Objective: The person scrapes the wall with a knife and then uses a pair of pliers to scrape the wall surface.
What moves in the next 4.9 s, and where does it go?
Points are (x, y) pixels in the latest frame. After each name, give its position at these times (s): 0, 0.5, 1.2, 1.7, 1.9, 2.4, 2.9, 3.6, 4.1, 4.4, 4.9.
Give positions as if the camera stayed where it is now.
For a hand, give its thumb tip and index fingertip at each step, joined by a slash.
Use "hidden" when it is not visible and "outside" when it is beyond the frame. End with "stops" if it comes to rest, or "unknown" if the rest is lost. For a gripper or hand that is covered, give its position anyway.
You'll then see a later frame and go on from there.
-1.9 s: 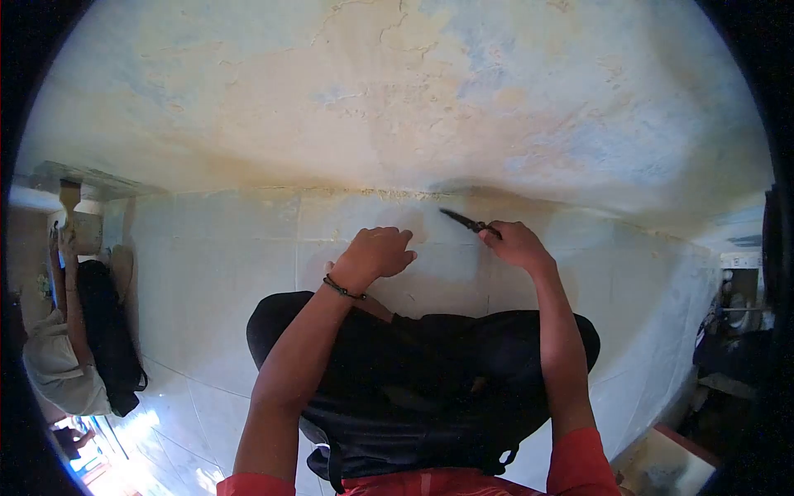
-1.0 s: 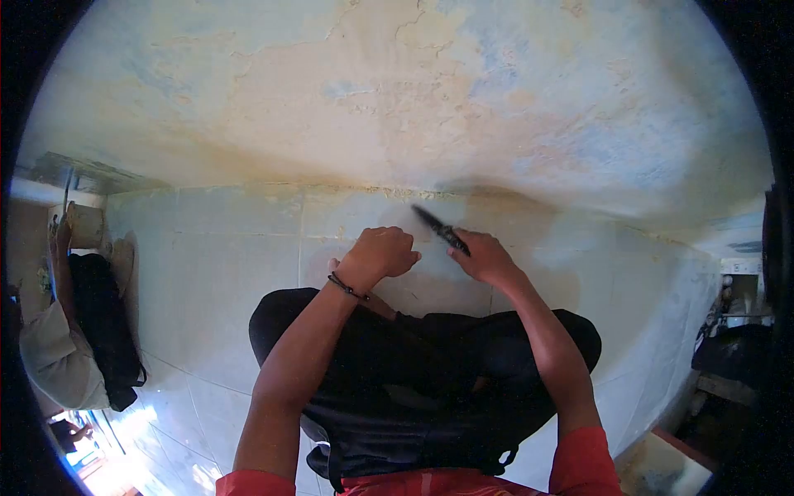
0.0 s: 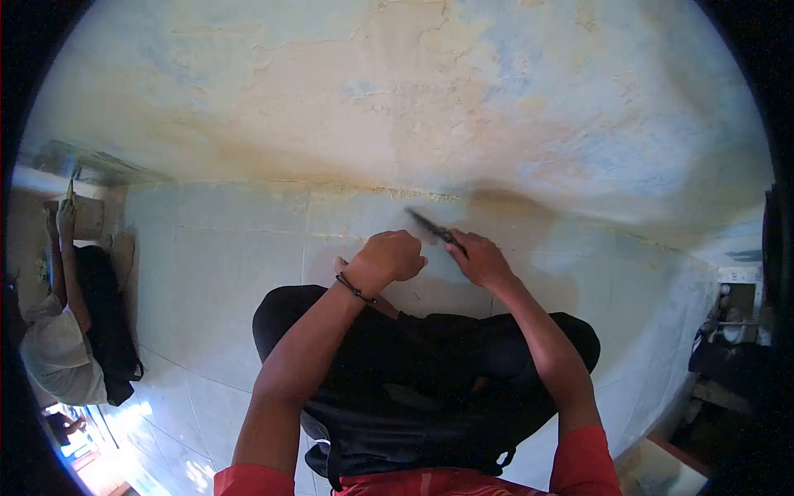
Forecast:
black folding knife: (439, 232) (443, 223) (422, 235) (423, 241) (442, 222) (441, 228) (439, 234) (445, 226) (490, 240) (493, 244) (513, 225)
right hand: (447, 253)/(449, 235) (453, 249)/(454, 227) (449, 261)/(442, 232) (449, 268)/(440, 238) (456, 246)/(455, 219) (456, 254)/(450, 227) (460, 261)/(445, 232) (462, 256)/(453, 227) (493, 260)/(495, 238) (499, 260)/(499, 238) (524, 241)/(525, 219)

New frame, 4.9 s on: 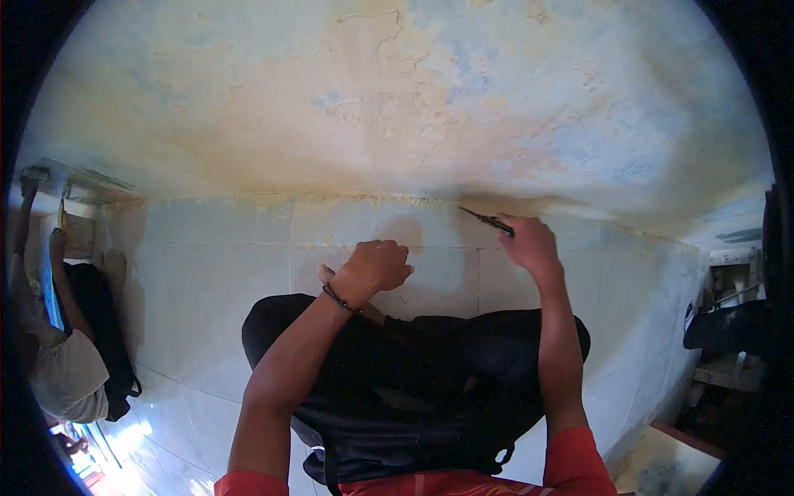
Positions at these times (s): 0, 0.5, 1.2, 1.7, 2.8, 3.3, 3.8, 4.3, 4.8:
black folding knife: (490, 221) (490, 218) (510, 218) (492, 219) (495, 227) (485, 232) (509, 231) (501, 234) (495, 237)
right hand: (502, 235)/(502, 214) (501, 231)/(512, 224) (516, 225)/(530, 225) (498, 229)/(509, 227) (493, 239)/(511, 237) (486, 240)/(497, 252) (506, 239)/(512, 251) (495, 254)/(498, 253) (488, 255)/(491, 255)

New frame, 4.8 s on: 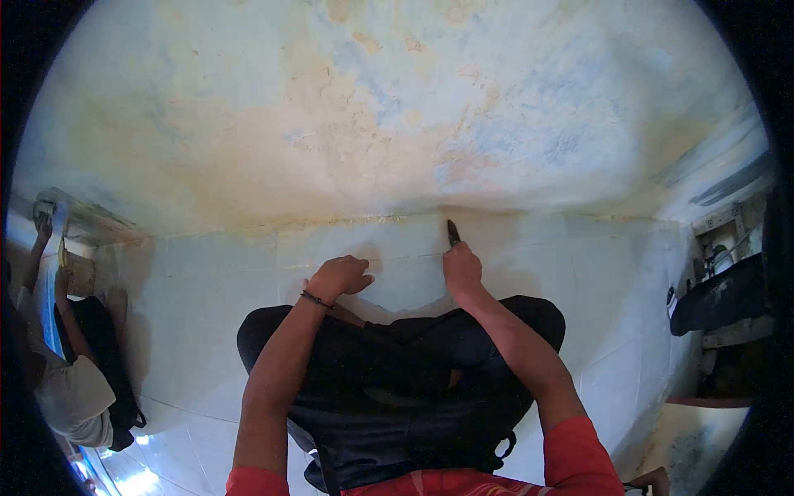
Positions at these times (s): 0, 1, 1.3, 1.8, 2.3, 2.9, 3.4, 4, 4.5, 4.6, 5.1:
black folding knife: (455, 239) (412, 248) (432, 248) (414, 256) (423, 248) (421, 255) (433, 254) (417, 256) (427, 254) stops
right hand: (451, 256)/(455, 256) (413, 252)/(410, 262) (428, 251)/(423, 257) (413, 261)/(412, 267) (416, 256)/(416, 261) (417, 263)/(419, 268) (424, 262)/(425, 269) (416, 268)/(420, 274) (420, 266)/(422, 275) (428, 263)/(430, 272) (428, 262)/(432, 272)

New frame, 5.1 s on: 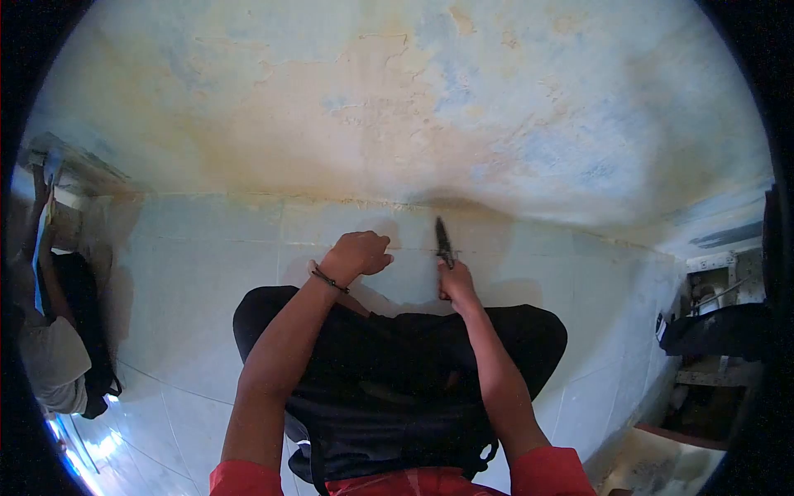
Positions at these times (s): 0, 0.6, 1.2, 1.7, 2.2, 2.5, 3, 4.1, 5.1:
black folding knife: (445, 252) (442, 250) (447, 251) (432, 255) (433, 251) (453, 248) (435, 253) (463, 253) (451, 247)
right hand: (443, 258)/(444, 269) (432, 261)/(434, 270) (447, 260)/(452, 268) (429, 268)/(434, 273) (429, 261)/(437, 266) (446, 259)/(450, 265) (430, 268)/(438, 269) (452, 268)/(462, 271) (447, 262)/(458, 255)

